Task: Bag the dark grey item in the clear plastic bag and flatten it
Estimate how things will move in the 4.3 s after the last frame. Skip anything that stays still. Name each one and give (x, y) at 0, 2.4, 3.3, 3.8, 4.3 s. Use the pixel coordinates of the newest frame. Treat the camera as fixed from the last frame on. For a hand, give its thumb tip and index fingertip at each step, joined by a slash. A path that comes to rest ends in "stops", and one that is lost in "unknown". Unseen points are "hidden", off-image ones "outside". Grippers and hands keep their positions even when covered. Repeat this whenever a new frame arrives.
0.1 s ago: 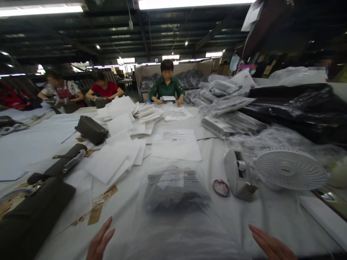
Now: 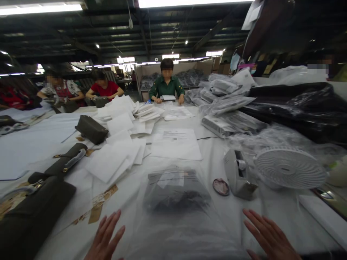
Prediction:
clear plastic bag with dark grey item: (176, 199) hidden (178, 193) (177, 190) (174, 190)
left hand: (114, 242)/(131, 227) (119, 196)/(116, 204) (143, 203)/(141, 208) (143, 199)/(148, 197) unknown

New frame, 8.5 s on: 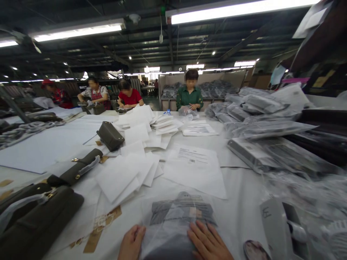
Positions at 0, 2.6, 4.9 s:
clear plastic bag with dark grey item: (178, 225) (182, 234) hidden
left hand: (145, 223)/(143, 236) (169, 256)/(178, 239) unknown

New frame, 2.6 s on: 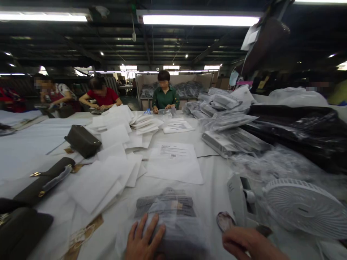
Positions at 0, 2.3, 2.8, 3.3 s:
strip of clear tape: hidden (270, 244) (279, 252) hidden

